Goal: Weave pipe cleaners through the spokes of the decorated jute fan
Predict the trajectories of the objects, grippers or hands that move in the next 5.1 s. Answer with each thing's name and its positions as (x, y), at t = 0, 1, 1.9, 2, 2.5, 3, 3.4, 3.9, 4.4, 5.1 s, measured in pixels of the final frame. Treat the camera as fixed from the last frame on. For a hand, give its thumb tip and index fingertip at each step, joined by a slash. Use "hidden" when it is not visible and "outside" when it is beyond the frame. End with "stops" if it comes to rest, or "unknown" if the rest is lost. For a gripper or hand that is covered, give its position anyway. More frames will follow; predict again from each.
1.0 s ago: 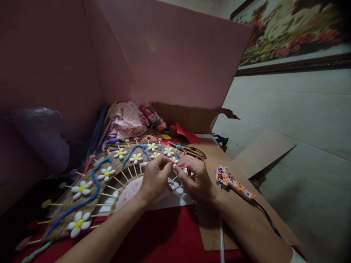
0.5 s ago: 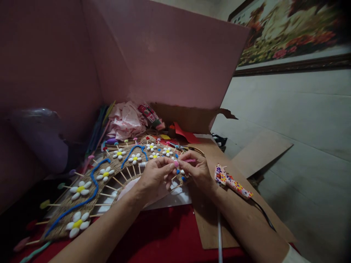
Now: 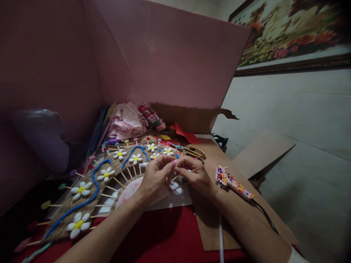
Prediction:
left hand: (178, 163)/(176, 164) (177, 167)/(178, 173) (173, 162)/(172, 167) (172, 164)/(173, 167) (180, 164)/(177, 169) (177, 163)/(177, 163) (176, 166)/(177, 167) (176, 165)/(176, 168) (175, 166)/(175, 169) (175, 162)/(172, 164)

